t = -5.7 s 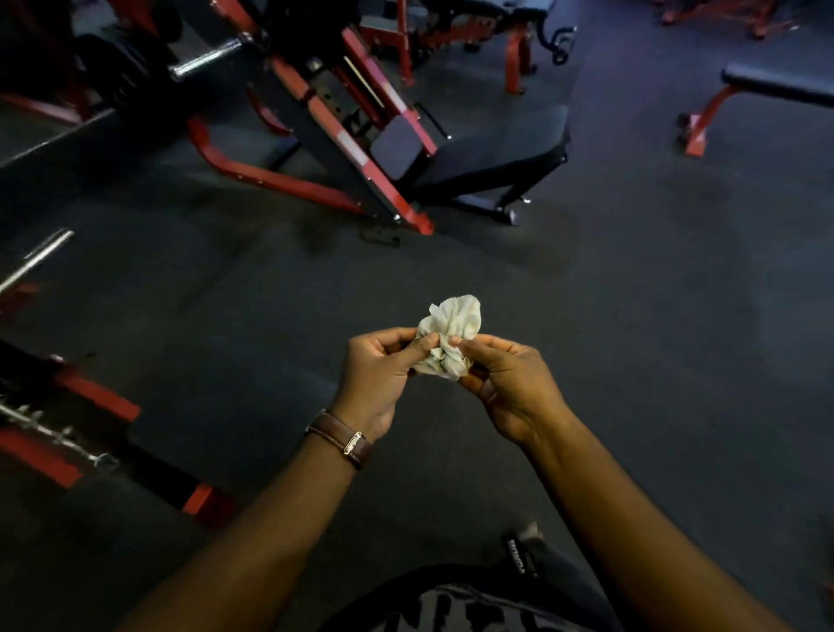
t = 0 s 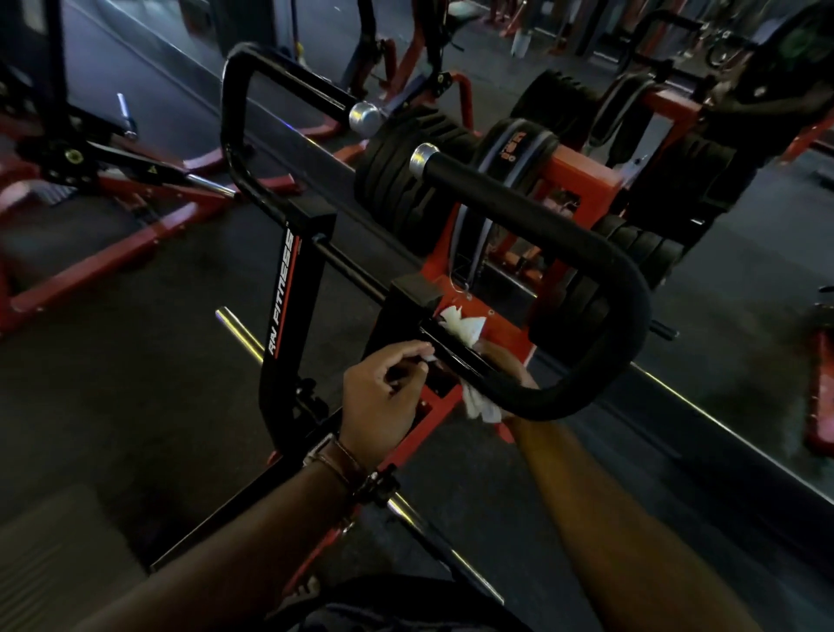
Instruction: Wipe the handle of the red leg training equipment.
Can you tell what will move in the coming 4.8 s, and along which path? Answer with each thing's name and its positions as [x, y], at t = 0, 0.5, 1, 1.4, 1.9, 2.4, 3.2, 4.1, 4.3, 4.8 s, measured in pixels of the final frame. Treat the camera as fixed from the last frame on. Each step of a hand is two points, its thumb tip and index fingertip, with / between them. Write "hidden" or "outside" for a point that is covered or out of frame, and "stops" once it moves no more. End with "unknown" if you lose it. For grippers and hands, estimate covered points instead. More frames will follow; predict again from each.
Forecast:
crumpled white wipe: hidden hidden hidden [445, 356] [462, 358] [504, 461] [536, 392] [568, 407] [532, 372] [622, 408]
left hand: [419, 365]/[428, 350] [427, 373]/[434, 365] [424, 341]/[442, 328] [436, 341]/[447, 328] [424, 343]/[446, 329] [461, 378]/[487, 353] [449, 390]/[484, 351] [493, 383]/[477, 372] [496, 386]/[483, 367] [502, 396]/[483, 367]

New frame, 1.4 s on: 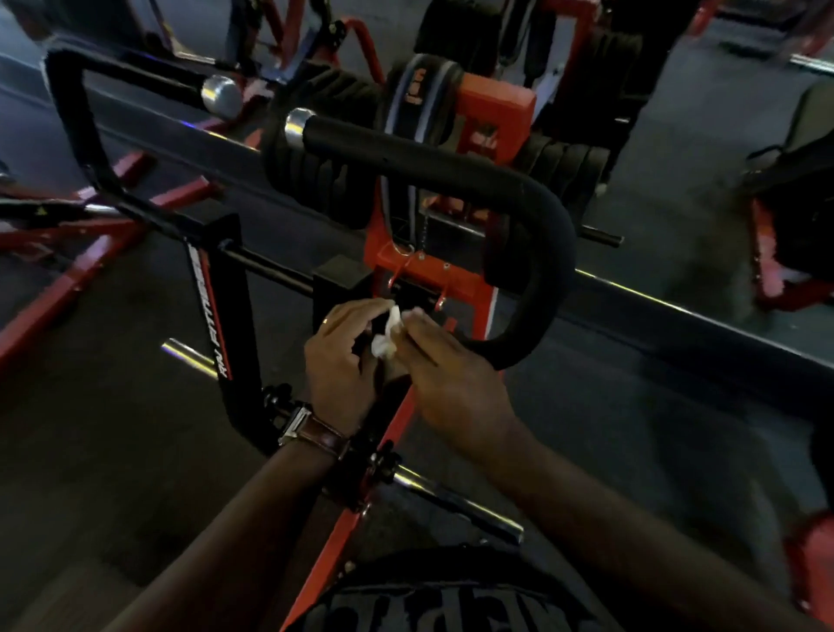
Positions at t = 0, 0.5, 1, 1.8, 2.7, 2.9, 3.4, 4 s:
crumpled white wipe: [388, 335] [408, 330] [478, 417] [488, 345] [523, 350] [479, 326] [571, 337] [495, 379]
left hand: [376, 321]/[384, 305] [366, 327]/[384, 305] [413, 351]/[432, 317] [404, 366]/[430, 317] [448, 345]/[431, 338] [452, 347]/[436, 332] [460, 356]/[435, 332] [478, 324]/[445, 339]
right hand: [409, 357]/[396, 326] [415, 357]/[420, 327] [486, 377]/[476, 364] [512, 310]/[497, 317] [472, 375]/[460, 357] [505, 333]/[499, 305] [494, 343]/[487, 328] [524, 349]/[525, 334]

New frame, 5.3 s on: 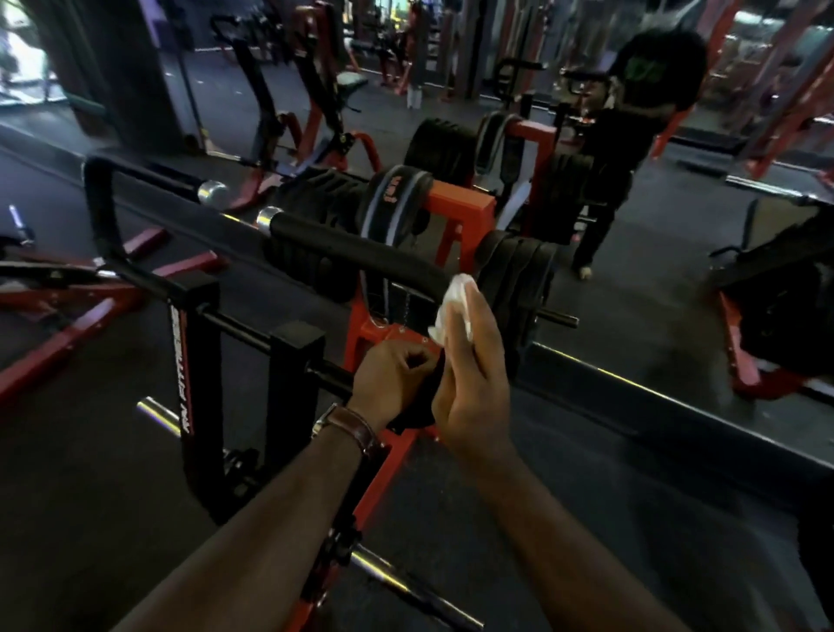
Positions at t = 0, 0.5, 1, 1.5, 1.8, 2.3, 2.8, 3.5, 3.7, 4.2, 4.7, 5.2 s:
crumpled white wipe: [452, 304] [446, 319] [445, 339] [428, 265] [412, 258] [439, 273] [431, 262] [379, 256] [396, 266] [337, 249] [394, 245] [328, 244]
left hand: [436, 355]/[431, 381] [421, 363]/[417, 372] [406, 361]/[411, 367] [410, 353]/[412, 361] [353, 316]/[366, 328] [290, 238]/[320, 264] [280, 224]/[285, 235] [278, 223]/[283, 230] [279, 225]/[283, 230] [265, 229]/[285, 224] [257, 230]/[282, 221] [257, 230]/[279, 217]
right hand: [443, 343]/[454, 300] [445, 360]/[444, 318] [439, 291]/[425, 299] [426, 271]/[419, 250] [426, 306]/[416, 261] [378, 280]/[354, 238] [355, 266]/[341, 223] [353, 236]/[354, 270] [395, 255]/[388, 279] [345, 261]/[343, 230] [323, 269]/[315, 216] [316, 212]/[319, 239]

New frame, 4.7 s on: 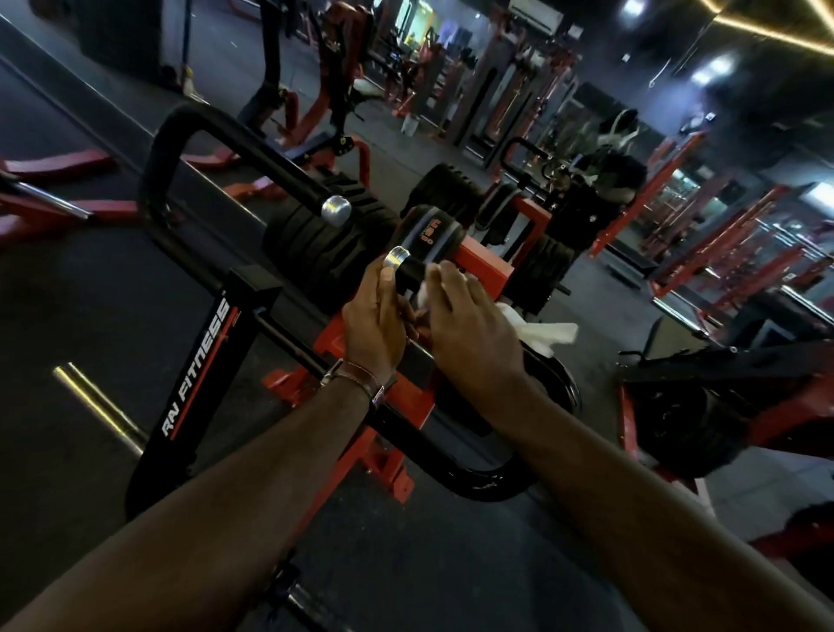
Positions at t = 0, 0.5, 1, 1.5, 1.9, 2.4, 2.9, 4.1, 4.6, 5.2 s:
crumpled white wipe: [521, 328] [449, 303] [443, 301] [461, 289] [461, 294] [390, 276] [376, 270] [516, 350] [605, 480] outside
left hand: [386, 267]/[403, 263] [387, 267]/[401, 258] [380, 268]/[401, 262] [381, 271]/[402, 264] [379, 275]/[403, 264] [366, 270]/[378, 264] [357, 270]/[386, 277] [502, 358]/[541, 364] [564, 451]/[571, 434] outside
right hand: [436, 325]/[445, 273] [447, 270]/[443, 296] [435, 272]/[423, 286] [428, 321]/[424, 271] [439, 324]/[422, 279] [392, 278]/[378, 257] [372, 272]/[374, 272] [523, 377]/[522, 325] [626, 461]/[611, 456] outside

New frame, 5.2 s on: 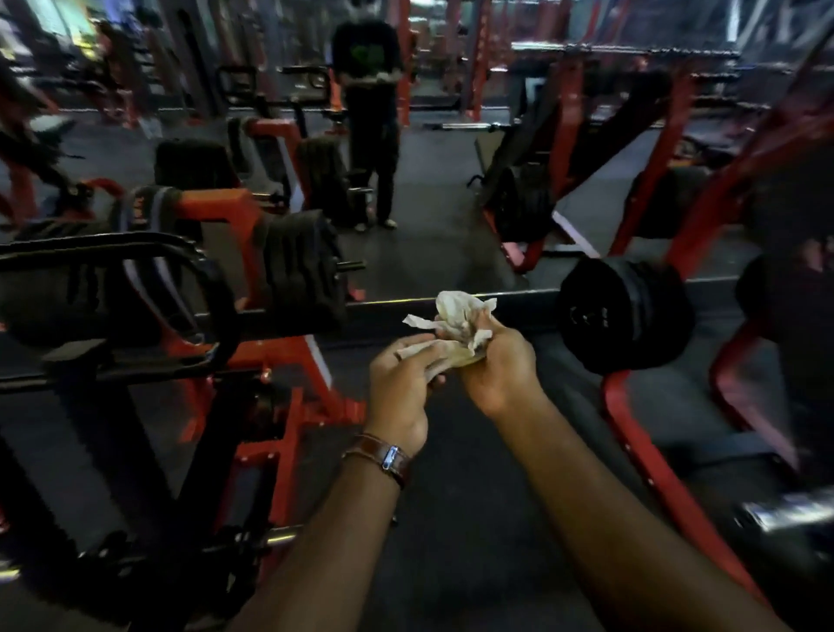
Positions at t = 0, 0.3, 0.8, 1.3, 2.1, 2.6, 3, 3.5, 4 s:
crumpled white wipe: [453, 328] [549, 358] [749, 508] outside outside outside outside outside outside
left hand: [446, 350]/[449, 342] [524, 364]/[521, 345] [743, 522]/[743, 462] outside outside outside outside outside outside
right hand: [483, 312]/[456, 317] [576, 339]/[547, 344] [758, 531]/[751, 512] outside outside outside outside outside outside

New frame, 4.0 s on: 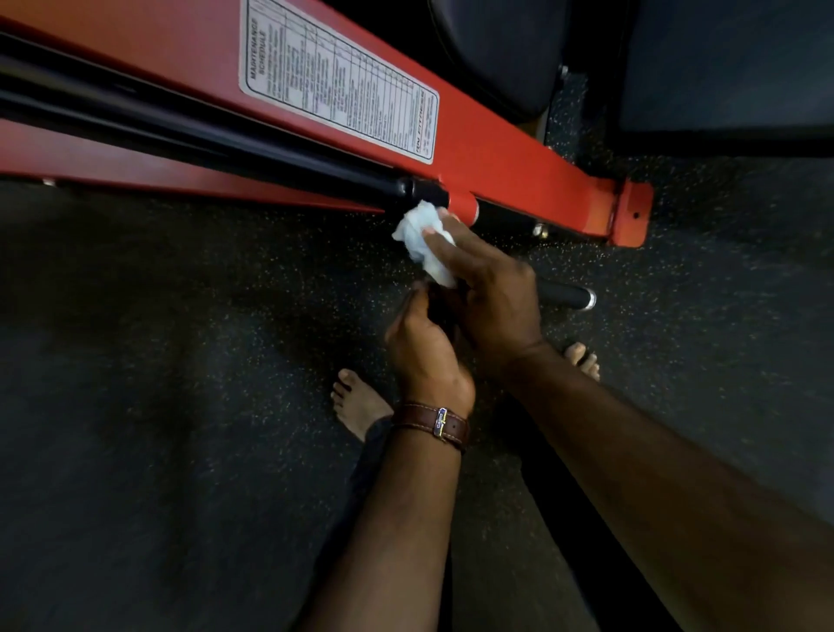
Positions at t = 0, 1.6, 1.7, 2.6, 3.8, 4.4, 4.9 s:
crumpled white wipe: [424, 240] hidden [434, 251] [440, 246] [505, 266] [518, 278] [525, 276]
left hand: [427, 287]/[446, 271] [420, 278]/[434, 272] [413, 280]/[435, 276] [376, 295]/[413, 279] [429, 275]/[461, 274] [429, 258]/[453, 271] [429, 279]/[462, 276]

